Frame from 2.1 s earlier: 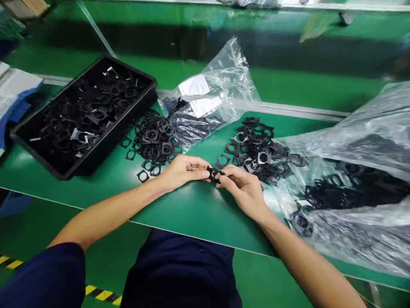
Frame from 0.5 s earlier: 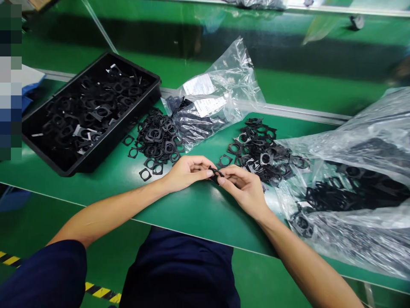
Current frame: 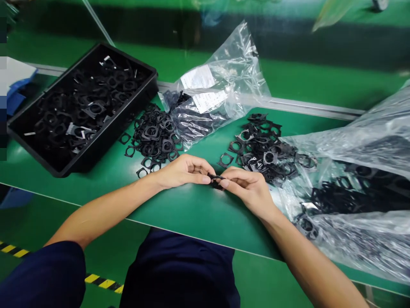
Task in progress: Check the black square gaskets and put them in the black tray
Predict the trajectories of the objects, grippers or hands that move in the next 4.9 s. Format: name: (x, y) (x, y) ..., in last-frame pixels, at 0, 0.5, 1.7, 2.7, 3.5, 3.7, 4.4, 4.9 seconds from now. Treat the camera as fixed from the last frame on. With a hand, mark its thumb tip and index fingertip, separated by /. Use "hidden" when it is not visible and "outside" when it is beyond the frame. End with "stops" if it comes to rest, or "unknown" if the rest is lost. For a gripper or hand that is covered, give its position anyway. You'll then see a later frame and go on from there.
black square gasket: (217, 181) (217, 176) (218, 173) (219, 165) hidden hidden hidden hidden
left hand: (213, 183)/(213, 176) (215, 174)/(212, 170) (217, 173)/(212, 168) (214, 166)/(218, 164) (112, 86)/(117, 83) (154, 137)/(156, 129) (156, 136)/(157, 137) unknown
right hand: (218, 182)/(219, 184) (220, 179)/(222, 174) (221, 178)/(223, 173) (223, 167)/(224, 164) (235, 165)/(225, 163) (246, 159)/(243, 153) (227, 171)/(226, 170) (225, 172)/(228, 174)

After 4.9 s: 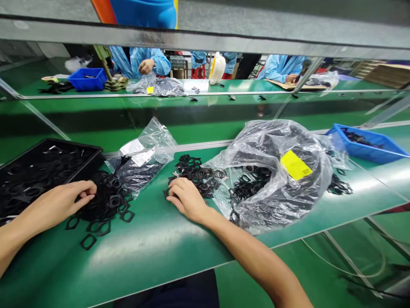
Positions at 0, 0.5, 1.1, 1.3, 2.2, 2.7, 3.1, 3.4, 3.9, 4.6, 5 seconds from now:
black square gasket: hidden (165, 200) (167, 200) (165, 194) stops
thin black square gasket: hidden hidden hidden (151, 172) (158, 190) (159, 190) stops
right hand: (167, 198)/(170, 199) (165, 198)/(160, 196) (166, 199)/(164, 202) (167, 193)/(164, 190) (163, 189)/(167, 191) (162, 189)/(166, 191) (160, 192)/(165, 193) (160, 193)/(164, 193) (159, 194)/(163, 194) (163, 192)/(163, 194) (163, 193)/(169, 192)

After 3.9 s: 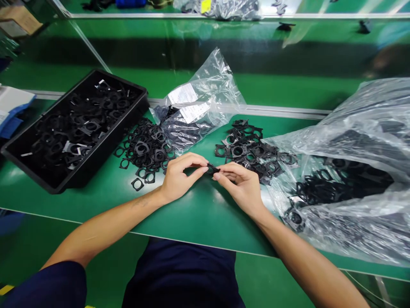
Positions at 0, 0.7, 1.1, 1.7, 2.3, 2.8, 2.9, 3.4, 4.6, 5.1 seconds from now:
right hand: (213, 172)/(214, 171) (217, 171)/(215, 172) (217, 171)/(223, 172) (222, 166)/(225, 165) (220, 174)/(219, 176) (217, 175)/(218, 179) (216, 175)/(218, 178) (214, 172)/(223, 173) (215, 170)/(218, 171) (211, 175)/(215, 164)

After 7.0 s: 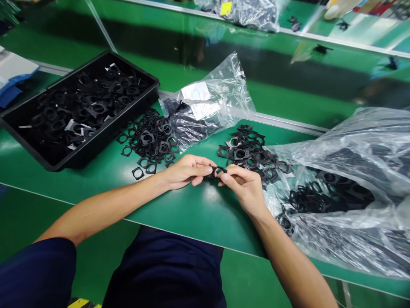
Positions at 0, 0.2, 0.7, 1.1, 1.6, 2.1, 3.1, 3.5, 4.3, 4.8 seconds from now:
left hand: (214, 171)/(216, 171) (214, 170)/(214, 169) (213, 171)/(210, 172) (213, 178)/(213, 178) (215, 170)/(214, 170) (215, 167)/(212, 165) (212, 170)/(211, 168) (208, 164)/(208, 164) (94, 99)/(100, 93) (181, 167)/(183, 167)
right hand: (219, 175)/(220, 179) (217, 174)/(220, 181) (217, 173)/(218, 176) (215, 175)/(216, 179) (220, 170)/(220, 169) (218, 170)/(219, 168) (220, 171)/(218, 167) (228, 166)/(224, 165) (246, 157)/(235, 154) (226, 172)/(223, 163)

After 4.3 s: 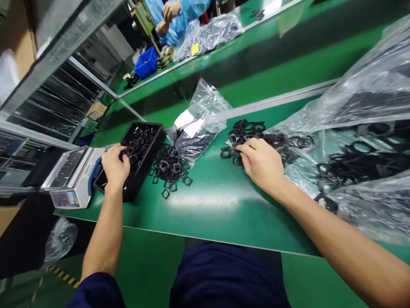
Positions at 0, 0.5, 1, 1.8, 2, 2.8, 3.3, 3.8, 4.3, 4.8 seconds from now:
black square gasket: hidden (219, 168) (221, 174) (214, 177) (213, 177) (215, 180) (214, 173) (214, 173) (215, 176) (217, 174)
left hand: (128, 155)/(130, 149) (190, 179)/(193, 179) (216, 174)/(220, 173) (211, 172)/(215, 173) (211, 172)/(213, 173) (212, 174)/(216, 174) (210, 171)/(208, 174) (210, 170)/(210, 170) (211, 172)/(211, 175) (209, 173)/(214, 172)
right hand: (243, 150)/(234, 151) (223, 169)/(219, 163) (219, 174)/(226, 170) (213, 176)/(217, 171) (213, 176)/(217, 171) (212, 177)/(218, 174) (215, 174)/(219, 172) (215, 174)/(219, 174) (216, 174)/(220, 174) (219, 168)/(221, 169)

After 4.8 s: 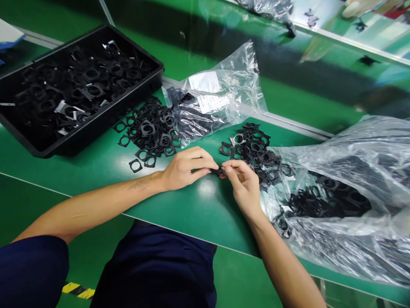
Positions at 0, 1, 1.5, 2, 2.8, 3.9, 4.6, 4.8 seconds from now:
left hand: (211, 167)/(218, 169) (212, 165)/(211, 167) (209, 163)/(209, 165) stops
right hand: (224, 166)/(222, 166) (220, 173)/(220, 172) (217, 177)/(218, 174) (219, 174)/(218, 174) stops

